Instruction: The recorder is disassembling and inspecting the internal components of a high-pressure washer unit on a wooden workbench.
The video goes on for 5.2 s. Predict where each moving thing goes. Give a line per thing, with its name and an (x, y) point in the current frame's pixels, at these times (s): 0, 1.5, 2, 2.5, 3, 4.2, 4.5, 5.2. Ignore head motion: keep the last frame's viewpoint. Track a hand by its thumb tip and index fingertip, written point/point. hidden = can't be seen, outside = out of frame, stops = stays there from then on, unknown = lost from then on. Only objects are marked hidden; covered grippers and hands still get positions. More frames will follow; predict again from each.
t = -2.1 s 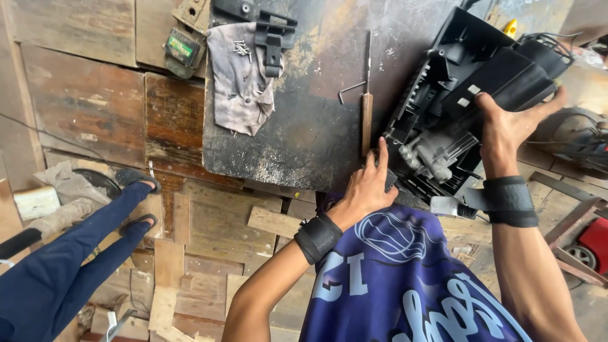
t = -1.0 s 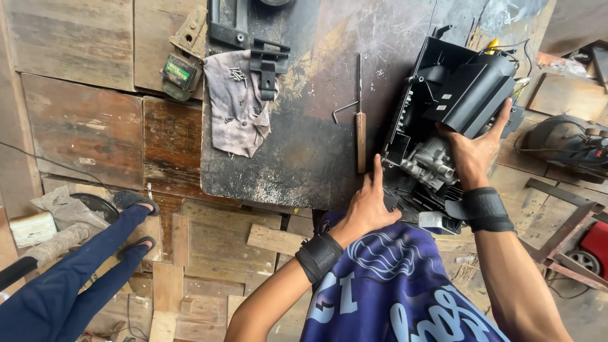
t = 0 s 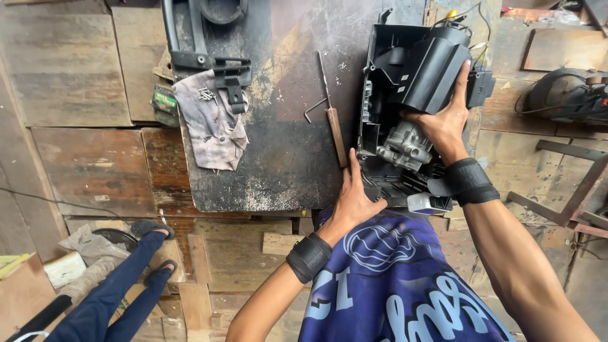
black motor with silver pump head: (427, 93) (432, 119) (424, 120) (428, 124) (418, 133) (435, 144) (415, 167) (452, 172)
black plastic housing shell: (399, 109) (407, 106) (403, 104) (409, 108) (407, 108) (360, 101) stops
left hand: (382, 202)/(347, 149) (385, 208)/(350, 152) (383, 209)/(346, 155) (381, 211)/(346, 157) (380, 212)/(345, 159) (405, 101)/(420, 114) (399, 131)/(405, 131) (440, 152)/(425, 126)
right hand: (402, 114)/(475, 60) (418, 144)/(468, 95) (411, 145)/(459, 99) (413, 149)/(466, 102) (399, 149)/(433, 104) (440, 163)/(415, 167) (425, 181)/(409, 165) (506, 224)/(470, 180)

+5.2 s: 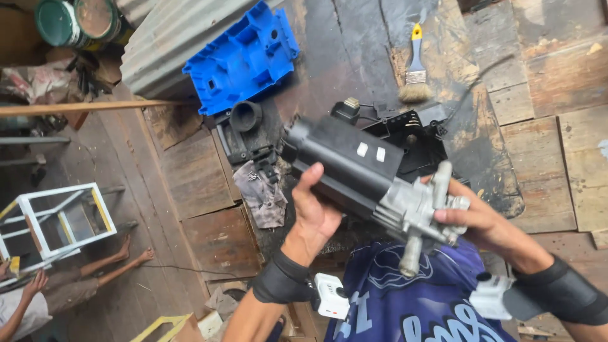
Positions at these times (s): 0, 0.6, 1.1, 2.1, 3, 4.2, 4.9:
black motor with silver pump head: (366, 181) (332, 161) (320, 188) (315, 220) (276, 221) (336, 203) (343, 206)
black plastic housing shell: (409, 143) (409, 143) (409, 143) (409, 143) (409, 143) (390, 165) (366, 171)
black switch box with power cord: (346, 112) (346, 112) (346, 112) (346, 112) (325, 136) (315, 171) (315, 171)
left hand: (316, 170)/(329, 153) (198, 192)/(260, 151) (257, 226)/(287, 202) (270, 259)/(280, 237) (252, 243)/(266, 212) (300, 219)/(306, 201) (307, 230)/(320, 216)
right hand: (440, 214)/(420, 182) (450, 143)/(415, 141) (360, 117)/(360, 134) (340, 149)/(358, 155) (222, 142)/(225, 138) (399, 138)/(406, 121) (393, 225)/(387, 171)

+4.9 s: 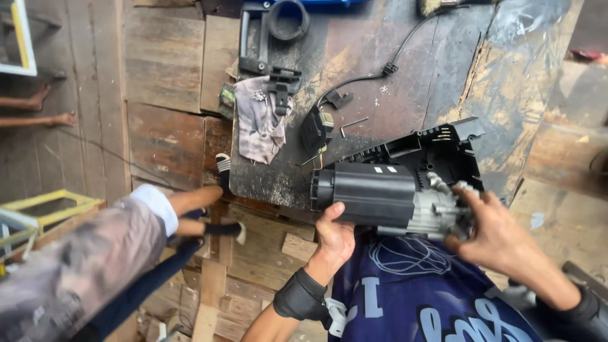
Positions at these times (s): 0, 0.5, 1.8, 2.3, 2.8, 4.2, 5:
black motor with silver pump head: (389, 199) (398, 215) (386, 182) (385, 179) (387, 179) (408, 185) (405, 190)
black plastic housing shell: (427, 161) (427, 161) (427, 161) (427, 161) (427, 161) (407, 186) (401, 191)
left hand: (340, 207)/(350, 195) (354, 238)/(368, 216) (334, 204)/(329, 198) (332, 201)/(329, 205) (336, 235)/(344, 237) (330, 191)/(319, 150) (315, 198)/(317, 156)
right hand: (446, 243)/(459, 187) (468, 209)/(456, 181) (425, 168)/(413, 146) (425, 170)/(414, 148) (458, 149)/(462, 135) (470, 233)/(489, 226) (391, 222)/(392, 165)

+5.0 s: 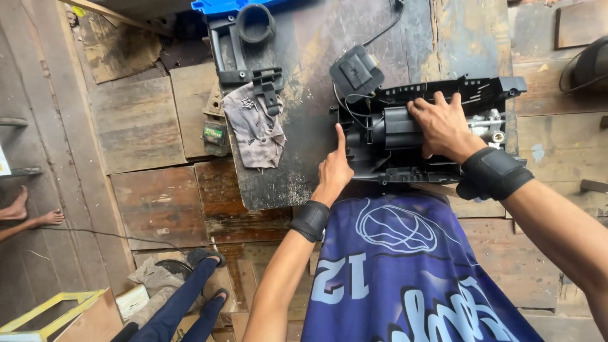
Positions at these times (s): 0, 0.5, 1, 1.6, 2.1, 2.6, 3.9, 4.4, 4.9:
black motor with silver pump head: (427, 128) (430, 123) (437, 110) stops
black plastic housing shell: (423, 133) (429, 129) (441, 107) stops
black switch box with power cord: (356, 73) (356, 73) (360, 68) (349, 73) (358, 81) (362, 77) (366, 111) (365, 112) (376, 118)
left hand: (344, 168)/(335, 123) (351, 158)/(339, 121) (350, 181)/(328, 169) (360, 106)/(367, 116) (363, 89)/(362, 98) (358, 85)/(356, 96) (360, 151)/(349, 134) (353, 136)/(339, 116) (358, 146)/(353, 135)
right hand: (430, 155)/(411, 99) (436, 142)/(416, 95) (364, 48)/(384, 25) (368, 37)/(376, 33) (386, 72)/(391, 70) (394, 66)/(394, 63) (380, 123)/(367, 125) (387, 101)/(368, 93) (377, 109)/(368, 103)

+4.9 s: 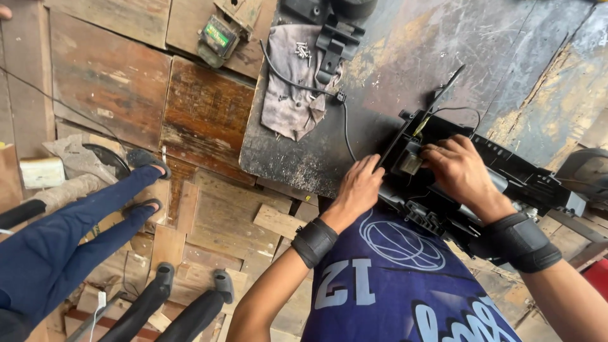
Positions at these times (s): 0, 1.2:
right hand: (427, 164)/(422, 151) (445, 153)/(431, 150)

